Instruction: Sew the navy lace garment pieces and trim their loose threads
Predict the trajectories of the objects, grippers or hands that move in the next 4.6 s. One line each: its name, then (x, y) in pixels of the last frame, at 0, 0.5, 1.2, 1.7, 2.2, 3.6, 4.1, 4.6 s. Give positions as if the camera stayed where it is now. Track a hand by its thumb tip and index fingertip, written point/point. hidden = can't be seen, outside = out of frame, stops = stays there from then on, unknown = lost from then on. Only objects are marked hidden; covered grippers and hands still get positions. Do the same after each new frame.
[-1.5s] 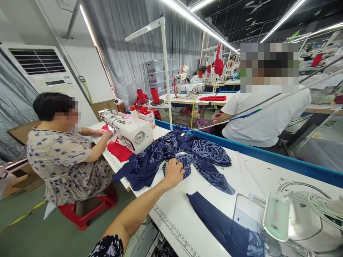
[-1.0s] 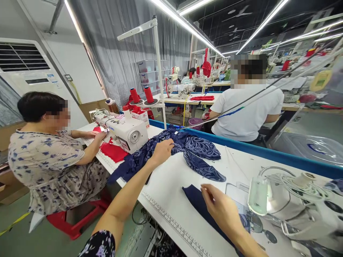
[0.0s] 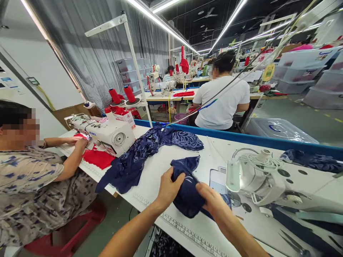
navy lace garment piece: (188, 189) (213, 207) (220, 210) (217, 214) (217, 214) (208, 190) stops
left hand: (183, 172)/(184, 174) (205, 205)/(214, 201) (223, 196)/(222, 197) (223, 205)/(220, 203) (223, 202)/(219, 202) (232, 213)/(234, 204) stops
right hand: (198, 183)/(188, 181) (211, 211)/(209, 205) (240, 224)/(230, 216) (235, 234)/(227, 224) (234, 234)/(227, 223) (252, 216)/(247, 219) (261, 215)/(256, 212) (265, 215)/(255, 212)

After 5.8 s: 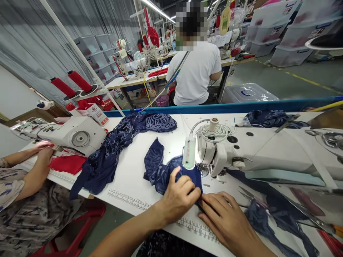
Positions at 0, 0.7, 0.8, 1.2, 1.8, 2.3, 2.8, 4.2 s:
navy lace garment piece: (170, 175) (171, 171) (170, 170) (170, 163) (171, 162) (171, 158) (172, 156) (175, 154)
left hand: (194, 190)/(196, 191) (195, 194)/(201, 186) (194, 191)/(200, 183) (192, 179)/(198, 178) (195, 179)/(197, 181) (194, 174)/(197, 175) (189, 177)/(198, 173) (192, 178)/(196, 182)
right hand: (204, 208)/(197, 202) (203, 211)/(197, 198) (203, 208)/(197, 196) (200, 199)/(197, 186) (201, 198)/(197, 187) (232, 211)/(228, 196) unknown

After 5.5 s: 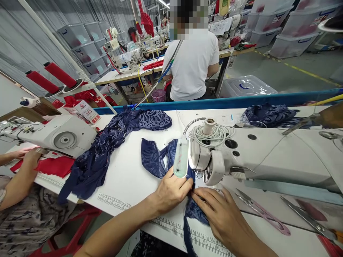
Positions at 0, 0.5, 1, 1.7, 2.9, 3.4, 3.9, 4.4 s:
navy lace garment piece: (169, 158) (168, 158) (168, 156) (168, 155) (165, 157) (165, 160) (160, 156) (162, 167)
left hand: (189, 183)/(190, 185) (189, 187)/(193, 187) (189, 183)/(195, 184) (188, 182)/(193, 183) (187, 179)/(189, 183) (151, 188)/(167, 174) (186, 177)/(189, 173) (188, 185)/(190, 185)
right hand: (211, 206)/(192, 197) (211, 207)/(194, 197) (214, 207)/(195, 195) (214, 206)/(195, 195) (212, 206)/(193, 190) (203, 197)/(194, 185) (200, 199)/(190, 187) (201, 202)/(192, 195)

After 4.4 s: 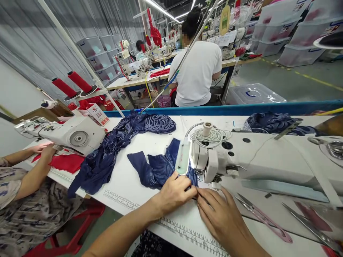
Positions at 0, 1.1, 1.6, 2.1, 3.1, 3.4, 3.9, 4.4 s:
navy lace garment piece: (165, 168) (165, 159) (164, 157) (166, 164) (172, 167) (162, 173) (166, 173) (160, 168)
left hand: (189, 186)/(191, 186) (185, 185)/(194, 180) (77, 152)/(76, 146) (167, 180)/(171, 178) (179, 190)/(171, 189) (200, 192)/(193, 177) (187, 184)/(189, 183) (185, 185)/(191, 183)
right hand: (202, 202)/(193, 195) (200, 199)/(193, 188) unknown

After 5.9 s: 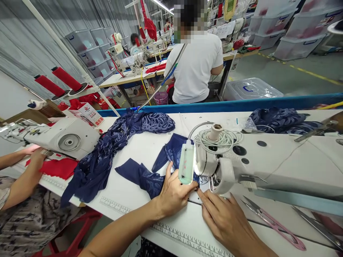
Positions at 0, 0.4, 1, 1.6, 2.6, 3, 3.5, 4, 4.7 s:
navy lace garment piece: (163, 168) (164, 168) (161, 168) (160, 169) (162, 167) (160, 162) (142, 185) (148, 187) (146, 189)
left hand: (190, 187)/(196, 187) (191, 186)/(198, 186) (193, 184)/(196, 185) (195, 183)/(197, 185) (196, 185)/(197, 185) (180, 174)/(183, 174) (147, 188)/(149, 183) (160, 188)/(162, 186) (162, 198)/(167, 196)
right hand: (208, 203)/(197, 196) (209, 202)/(200, 196) (209, 199)/(196, 191) (207, 199)/(197, 189) (213, 200)/(208, 207) (212, 201)/(200, 194) (157, 198)/(156, 189) (168, 203)/(164, 201) (166, 201)/(170, 209)

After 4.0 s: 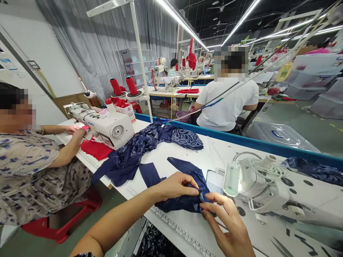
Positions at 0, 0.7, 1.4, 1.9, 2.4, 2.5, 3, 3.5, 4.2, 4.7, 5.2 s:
navy lace garment piece: (186, 189) (187, 190) (186, 188) (182, 190) (182, 187) (183, 187) (184, 190) (183, 191) (182, 202) (181, 204) (174, 194)
left hand: (200, 193)/(200, 193) (203, 202)/(206, 202) (206, 211)/(203, 210) (191, 199)/(189, 199) (192, 201)/(195, 204) (194, 200)/(196, 205) (197, 188)/(195, 190) (195, 202)/(197, 203) (212, 211)/(196, 209) (195, 192)/(190, 191) (189, 194)/(195, 189)
right hand: (207, 209)/(202, 206) (208, 205)/(209, 214) (204, 208)/(200, 205) (196, 206)/(196, 203) (201, 208)/(196, 209) (201, 210)/(197, 211) (203, 217)/(199, 218) (204, 222)/(198, 220) (205, 208)/(205, 224) (209, 205)/(211, 219) (193, 212)/(184, 206)

